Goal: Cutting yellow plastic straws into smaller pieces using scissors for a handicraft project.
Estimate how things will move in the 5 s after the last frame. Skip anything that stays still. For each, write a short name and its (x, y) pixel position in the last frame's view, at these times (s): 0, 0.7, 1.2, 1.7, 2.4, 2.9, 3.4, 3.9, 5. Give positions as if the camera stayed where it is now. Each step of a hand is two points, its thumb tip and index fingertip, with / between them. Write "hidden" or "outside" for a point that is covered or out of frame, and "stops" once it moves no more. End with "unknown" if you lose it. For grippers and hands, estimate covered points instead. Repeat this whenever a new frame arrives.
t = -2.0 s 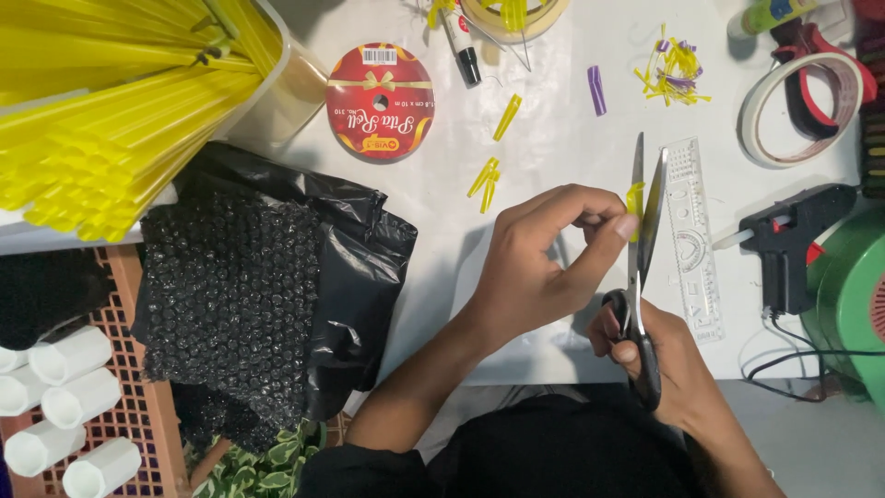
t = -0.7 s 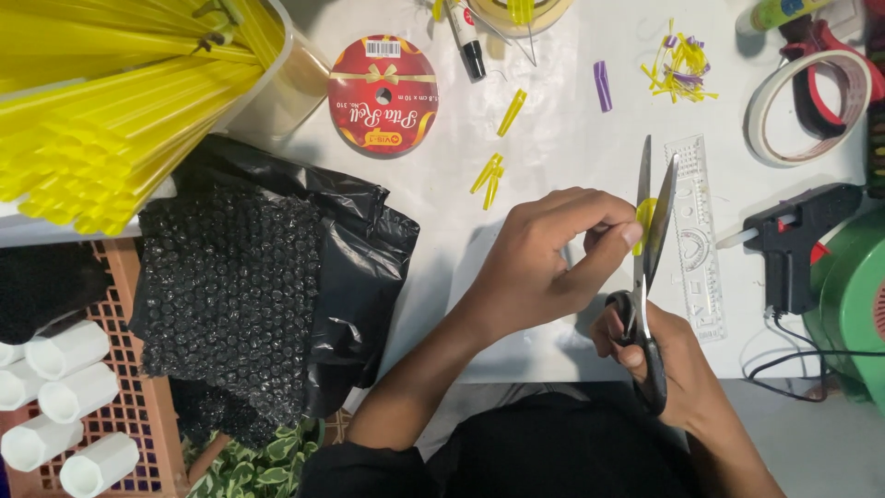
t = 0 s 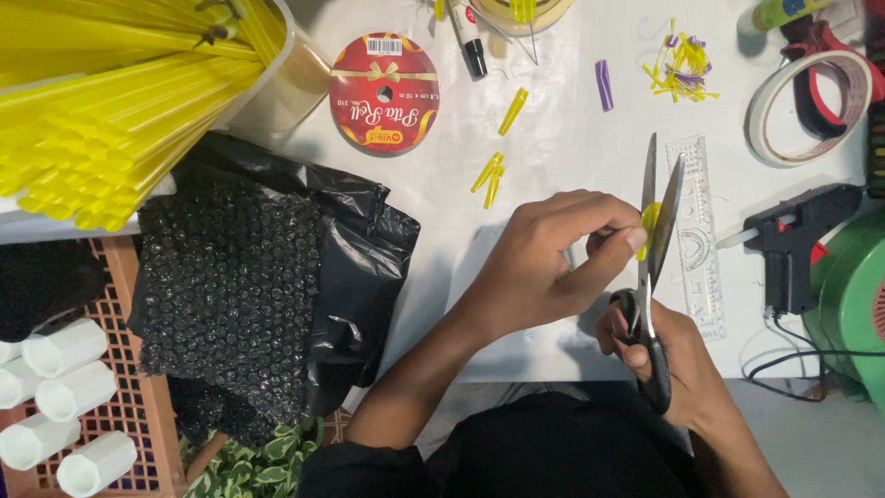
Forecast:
black-handled scissors: (644, 292) (646, 291) (645, 288) (640, 290) (644, 292) (646, 295) (646, 298) (645, 299) (776, 228)
short yellow straw piece: (649, 230) (647, 234) (648, 229) (637, 236) (637, 243) (630, 248) (626, 253) (625, 254) (628, 265)
left hand: (636, 232)/(624, 252) (631, 236)/(621, 257) (631, 224)/(626, 243) (625, 224)/(623, 239) (625, 231)/(618, 248) (623, 233)/(610, 253) (620, 237)/(607, 254) (620, 239)/(605, 255) (618, 258)/(599, 271)
right hand: (633, 346)/(624, 344) (635, 343)/(625, 341) (629, 340)/(623, 340) (629, 342)/(616, 339) (633, 346)/(625, 341) (640, 346)/(637, 347) (643, 347)/(646, 350) (641, 348)/(646, 352) (642, 246)/(692, 259)

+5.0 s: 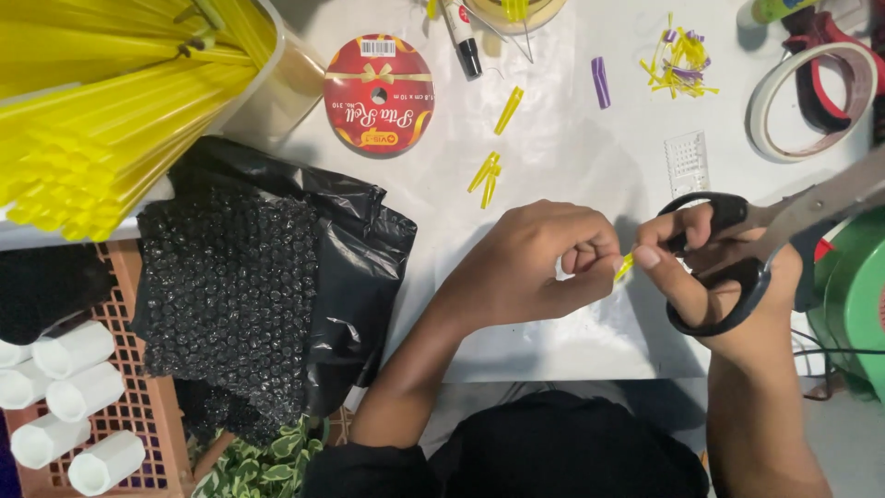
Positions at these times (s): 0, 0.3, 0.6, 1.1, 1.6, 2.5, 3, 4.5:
black-handled scissors: (774, 228) (762, 256) (648, 310) (637, 309) (636, 303) (635, 306) (637, 306) (685, 234)
short yellow straw piece: (624, 267) (620, 257) (625, 240) (619, 229) (621, 248) (620, 249) (623, 244) (501, 160)
left hand: (612, 260)/(593, 274) (608, 246)/(593, 258) (605, 236)/(603, 248) (602, 224)/(596, 238) (612, 240)/(602, 250) (612, 241)/(599, 253) (606, 238)/(591, 259) (492, 156)/(482, 169)
right hand: (639, 247)/(690, 260) (639, 266)/(685, 269) (638, 372)/(629, 369) (630, 364)/(628, 364) (632, 356)/(629, 362) (630, 355)/(644, 361) (633, 356)/(643, 361) (615, 258)/(662, 268)

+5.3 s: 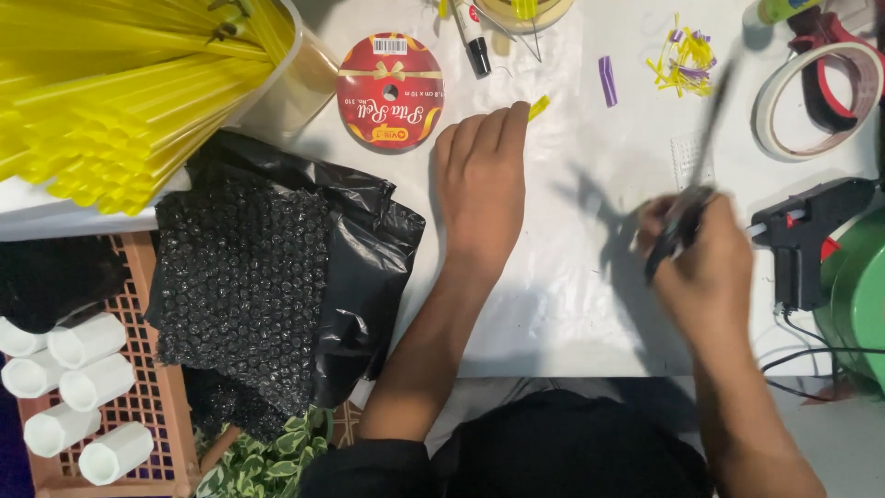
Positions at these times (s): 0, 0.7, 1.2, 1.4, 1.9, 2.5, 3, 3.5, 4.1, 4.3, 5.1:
black-handled scissors: (693, 191) (812, 49) (749, 127) (754, 125) (736, 135) (723, 133) (652, 284) (635, 284) (647, 278) stops
short yellow straw piece: (534, 109) (561, 114) (621, 155) (627, 168) (625, 188) (624, 195) (616, 171) (627, 185) (644, 197) stops
left hand: (504, 133)/(523, 112) (537, 128)/(542, 106) (599, 169)/(602, 142) (610, 177)/(619, 169) (616, 204)/(609, 209) (612, 211)/(592, 227) (612, 189)/(611, 211) (619, 206)/(623, 224) (638, 216)/(631, 232) stops
right hand: (652, 229)/(669, 218) (769, 77)/(789, 37) (639, 157)/(693, 156) (639, 168)/(693, 160) (638, 193)/(678, 180) (637, 204)/(670, 190) (632, 337)/(615, 325) (620, 334)/(617, 336) (638, 336)/(613, 325) (639, 334)/(612, 326) (635, 331)/(619, 330)

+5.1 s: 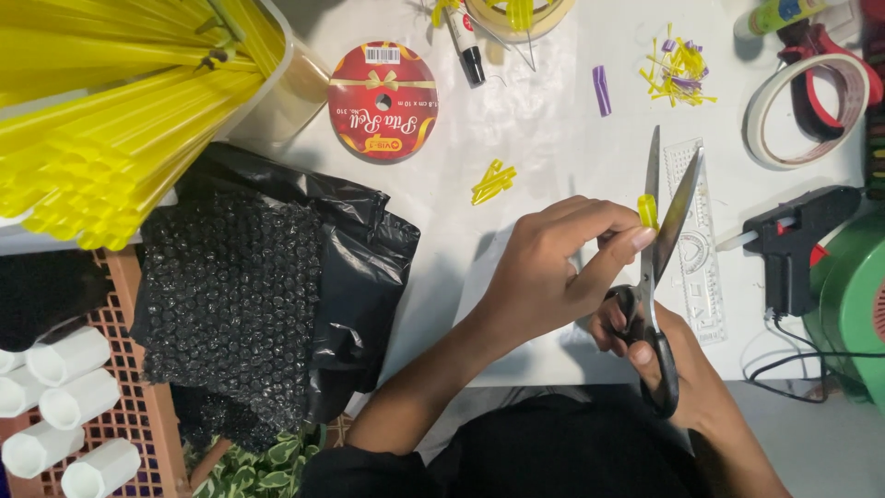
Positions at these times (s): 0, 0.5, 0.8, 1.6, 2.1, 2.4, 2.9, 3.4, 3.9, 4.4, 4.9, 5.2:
short yellow straw piece: (647, 216) (646, 216) (645, 216) (640, 219) (643, 226) (640, 227) (638, 234) (635, 239) (631, 239) (633, 244) stops
left hand: (640, 234)/(630, 252) (640, 235)/(629, 255) (638, 233)/(622, 257) (630, 226)/(624, 245) (636, 234)/(624, 255) (630, 233)/(621, 255) (626, 240)/(620, 255) (620, 247)/(614, 258) (619, 245)/(609, 258) (621, 250)/(611, 261) (619, 253)/(608, 264) (619, 254)/(604, 265)

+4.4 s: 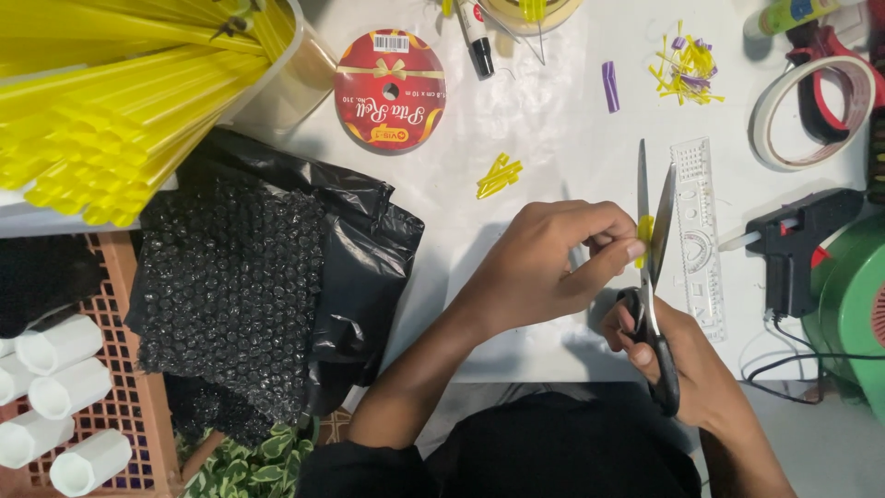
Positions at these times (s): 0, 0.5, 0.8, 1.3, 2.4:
short yellow straw piece: (644, 241) (642, 243) (641, 246) (639, 249) (623, 259)
left hand: (632, 246)/(621, 258) (631, 249)/(618, 260) (631, 250)/(614, 261) (629, 254)/(613, 264) (621, 260)/(601, 273)
right hand: (634, 341)/(634, 341) (636, 342)/(631, 339) (638, 342)/(630, 336) (641, 342)/(637, 335) (650, 345)/(654, 348)

